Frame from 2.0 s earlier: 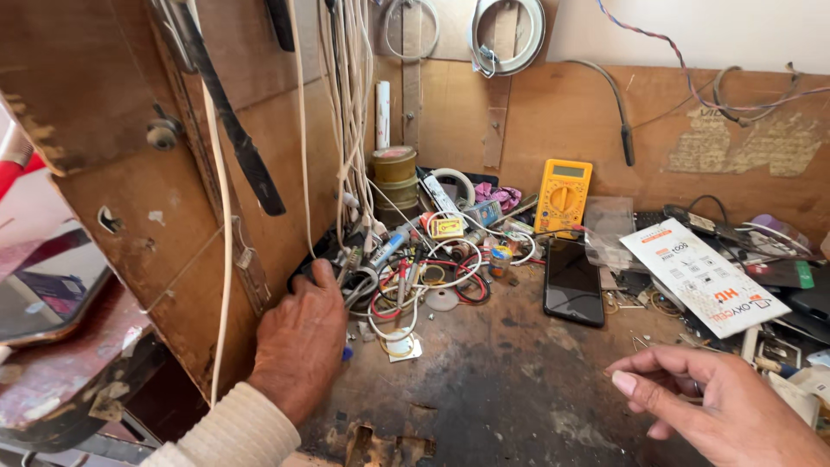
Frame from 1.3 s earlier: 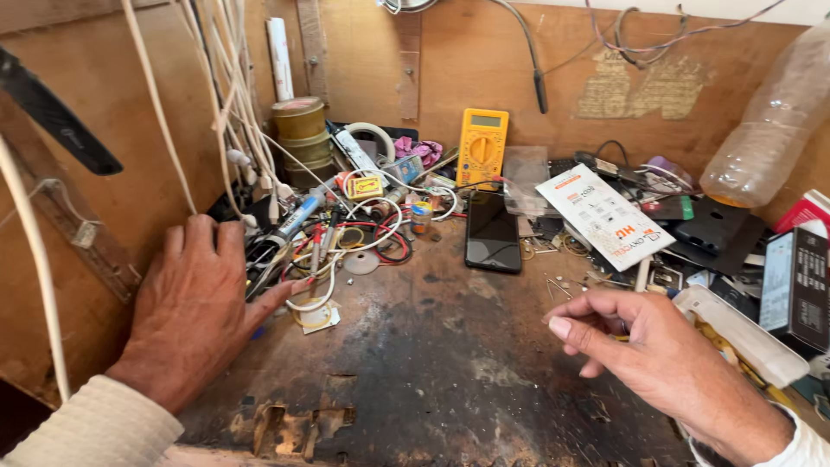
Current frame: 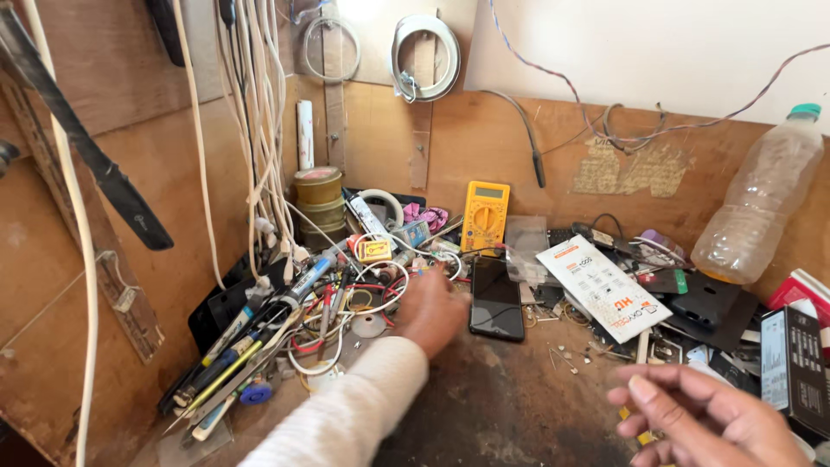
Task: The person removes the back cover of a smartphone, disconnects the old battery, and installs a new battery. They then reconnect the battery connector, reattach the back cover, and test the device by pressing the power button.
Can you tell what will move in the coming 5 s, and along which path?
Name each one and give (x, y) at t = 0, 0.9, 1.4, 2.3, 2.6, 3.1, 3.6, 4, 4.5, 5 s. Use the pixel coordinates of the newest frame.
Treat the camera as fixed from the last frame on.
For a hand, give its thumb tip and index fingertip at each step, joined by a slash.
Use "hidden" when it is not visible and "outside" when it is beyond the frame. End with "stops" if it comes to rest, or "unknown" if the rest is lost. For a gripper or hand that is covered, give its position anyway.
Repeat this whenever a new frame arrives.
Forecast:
black smartphone: (495, 297) (456, 312) (487, 363) (506, 362) (509, 333) (483, 313) (516, 318) (525, 324) (499, 343) (486, 341)
left hand: (466, 296)/(447, 290) (423, 310)/(413, 295) (456, 353)/(464, 335) (473, 357)/(475, 337) (489, 345)/(483, 322) (487, 296)/(489, 293) (522, 325)/(514, 310) (522, 351)/(523, 314) (462, 342)/(467, 313) (474, 330)/(472, 314)
right hand: (650, 393)/(633, 382) (594, 424)/(596, 397) (515, 373)/(530, 363) (523, 371)/(530, 358) (536, 346)/(535, 337) (528, 347)/(528, 384) (540, 341)/(545, 359) (555, 339)/(551, 334) (524, 355)/(535, 330) (507, 336)/(513, 320)

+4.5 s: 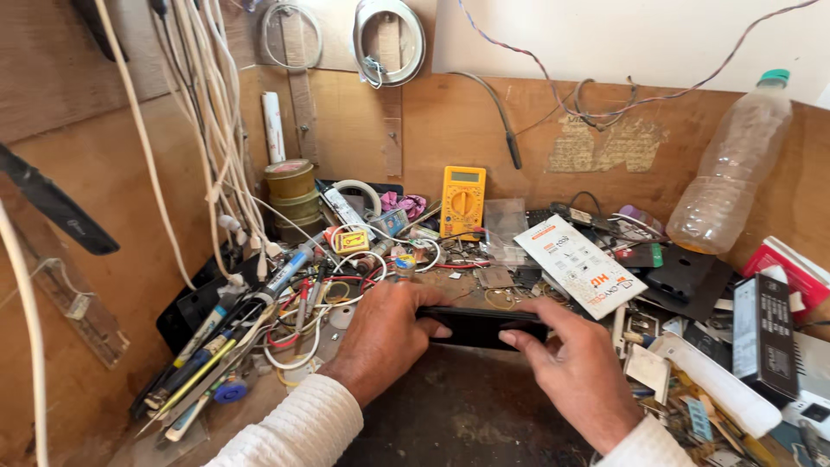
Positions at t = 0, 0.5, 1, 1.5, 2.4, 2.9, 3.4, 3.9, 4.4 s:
black smartphone: (480, 327) (468, 326) (459, 326) (488, 328) (492, 317) (505, 311) (494, 300) (479, 300) (474, 289)
left hand: (444, 329)/(449, 299) (456, 315)/(453, 300) (453, 313)/(454, 300) (470, 317)/(470, 301) (471, 309)/(466, 294) (496, 307)/(496, 291) (498, 295)/(505, 270) (470, 285)/(477, 271) (462, 269)/(460, 232)
right hand: (507, 337)/(518, 312) (490, 320)/(495, 304) (474, 314)/(479, 304) (503, 316)/(508, 304) (521, 317)/(526, 298) (521, 310)/(532, 302) (520, 307)/(533, 285) (500, 297)/(515, 283) (487, 281)/(496, 269)

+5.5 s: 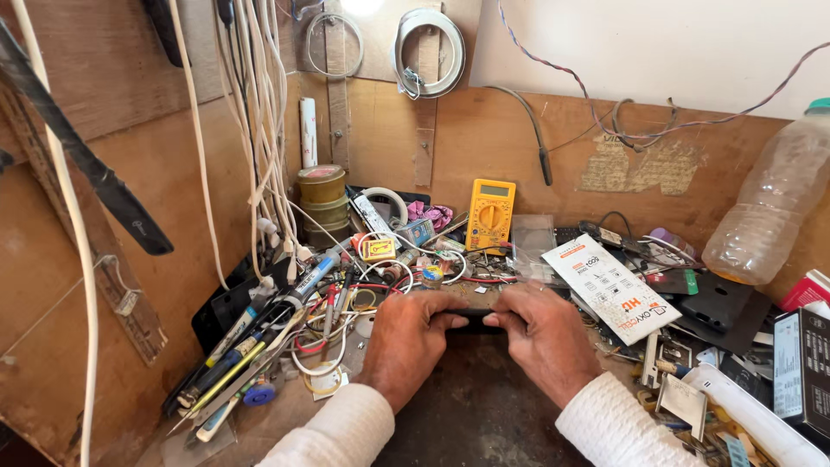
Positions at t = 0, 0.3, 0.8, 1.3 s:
left hand: (460, 317)/(463, 302) (455, 318)/(460, 302) (456, 304)/(457, 283) (456, 300)/(456, 281)
right hand: (491, 319)/(506, 311) (481, 318)/(488, 312) (517, 311)/(518, 294) (526, 306)/(525, 289)

